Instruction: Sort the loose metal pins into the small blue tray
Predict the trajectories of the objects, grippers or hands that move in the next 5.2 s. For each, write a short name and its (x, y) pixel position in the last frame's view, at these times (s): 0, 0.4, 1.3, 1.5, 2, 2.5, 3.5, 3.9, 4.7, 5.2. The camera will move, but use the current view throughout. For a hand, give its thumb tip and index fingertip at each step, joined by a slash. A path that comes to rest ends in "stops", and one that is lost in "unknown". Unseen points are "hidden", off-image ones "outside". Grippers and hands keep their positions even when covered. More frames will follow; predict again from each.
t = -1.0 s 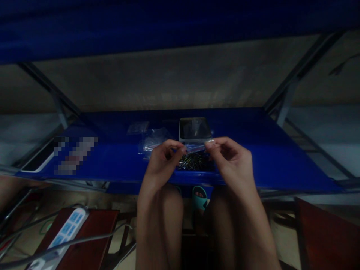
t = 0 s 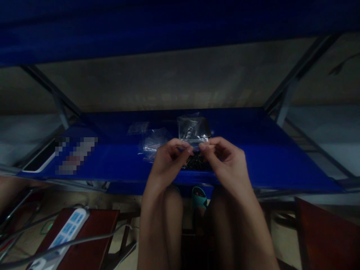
small clear zip bag: (193, 131) (193, 136) (135, 127) (156, 133) (158, 138) (155, 142) stops
small blue plastic tray: (195, 164) (195, 164) (195, 164) (195, 164) (195, 164) (195, 163) (204, 154) (195, 155) (194, 162) (194, 162)
pile of metal pins: (195, 162) (195, 162) (195, 162) (195, 162) (195, 162) (194, 163) (202, 155) (190, 156) (205, 162) (205, 162)
left hand: (193, 148)/(190, 149) (187, 143)/(183, 145) (123, 136)/(125, 142) (145, 140)/(144, 145) (161, 141)/(155, 130) (167, 142)/(167, 150) (180, 143)/(174, 158) (172, 144)/(166, 158) (163, 145)/(163, 155) (205, 154)/(208, 163)
right hand: (200, 146)/(202, 149) (198, 145)/(201, 149) (227, 139)/(228, 140) (225, 139)/(226, 140) (228, 139)/(228, 140) (213, 149)/(220, 146) (228, 138)/(226, 141) (217, 140)/(214, 140) (218, 146)/(217, 145) (222, 140)/(219, 141)

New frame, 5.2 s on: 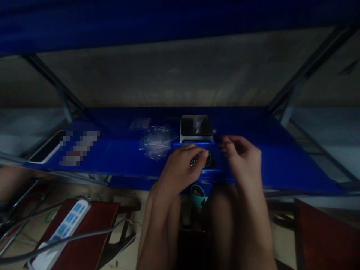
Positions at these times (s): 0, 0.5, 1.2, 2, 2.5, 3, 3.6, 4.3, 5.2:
small blue plastic tray: (206, 159) (206, 159) (198, 158) (233, 142) (209, 156) (194, 160) (199, 151) (196, 157) (197, 160)
pile of metal pins: (207, 160) (207, 160) (197, 158) (229, 143) (208, 156) (192, 160) (197, 149) (194, 155) (196, 153)
left hand: (206, 151)/(209, 160) (209, 155)/(209, 163) (181, 140)/(183, 144) (176, 138)/(177, 139) (179, 138)/(183, 138) (175, 143)/(176, 147) (196, 157)/(185, 137) (185, 164)/(178, 162) (193, 161)/(180, 161)
right hand: (224, 139)/(221, 139) (225, 138)/(221, 139) (215, 146)/(217, 144) (254, 145)/(271, 141) (230, 147)/(236, 139) (212, 154)/(211, 147) (218, 140)/(222, 138) (217, 147)/(216, 142) (210, 146)/(204, 145)

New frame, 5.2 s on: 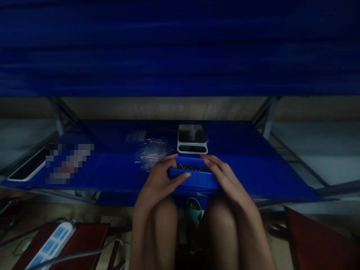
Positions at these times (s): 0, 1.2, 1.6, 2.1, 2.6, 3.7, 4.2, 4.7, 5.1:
small blue plastic tray: (191, 173) (195, 169) (194, 168) (195, 168) (193, 169) (192, 164) stops
left hand: (188, 174)/(176, 174) (182, 158)/(189, 160) (180, 151)/(182, 162) (181, 149)/(186, 157) (175, 149)/(187, 157) unknown
right hand: (203, 159)/(197, 158) (213, 153)/(196, 157) (213, 150)/(198, 153) (218, 150)/(198, 154) (214, 152)/(199, 157) (214, 145)/(200, 149) unknown

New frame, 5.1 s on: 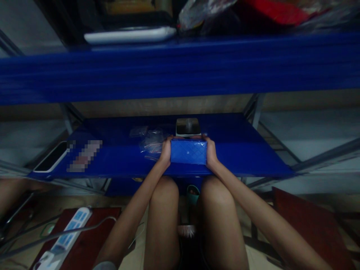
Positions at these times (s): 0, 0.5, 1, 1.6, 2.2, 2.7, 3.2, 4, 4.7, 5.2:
small blue plastic tray: (188, 151) (188, 151) (189, 151) (189, 153) (189, 152) (190, 150) (196, 142) (205, 136) (219, 132) (226, 131)
left hand: (173, 136)/(179, 139) (170, 135)/(178, 139) (173, 136)/(178, 139) (174, 140)/(178, 140) (174, 142)/(179, 140) (169, 136)/(175, 135) (169, 136)/(177, 136) (183, 159)/(180, 161) (182, 165)/(183, 167) (178, 149)/(179, 147)
right hand: (204, 134)/(196, 140) (206, 134)/(194, 138) (203, 136)/(196, 139) (197, 152)/(199, 138) (192, 162)/(193, 143) (194, 160)/(196, 142) (201, 151)/(205, 138) (212, 145)/(214, 135) (229, 142)/(223, 135) (234, 141)/(226, 137)

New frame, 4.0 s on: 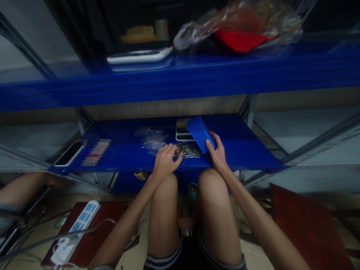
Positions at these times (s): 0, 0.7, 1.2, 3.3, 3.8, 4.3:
small blue plastic tray: (201, 133) (213, 130) (219, 129) (198, 190) (182, 226) hidden
left hand: (181, 153)/(179, 155) (181, 160)/(182, 161) (178, 146)/(178, 144) (167, 191)/(175, 180) unknown
right hand: (206, 141)/(209, 133) (221, 138)/(217, 132) (226, 137)/(219, 134) (213, 192)/(199, 183) (195, 227)/(171, 247) (218, 186)/(216, 183)

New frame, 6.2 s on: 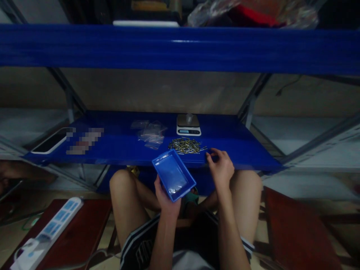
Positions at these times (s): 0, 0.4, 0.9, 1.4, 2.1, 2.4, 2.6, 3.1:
small blue plastic tray: (174, 175) (176, 175) (178, 170) (179, 170) (177, 170) (176, 170) (177, 170) (147, 171)
single metal pin: (204, 150) (204, 150) (203, 151) (203, 153) (179, 166) (180, 186) (181, 185) (156, 186)
left hand: (160, 173)/(170, 167) (162, 173)/(170, 169) (168, 171)/(167, 167) (166, 168)/(172, 164) unknown
right hand: (208, 153)/(210, 149) (208, 151)/(208, 150) (207, 151)/(207, 153) (207, 151)/(207, 156) (189, 158)/(187, 159) (201, 158)/(201, 157) (202, 158)/(200, 159) (211, 156)/(210, 157)

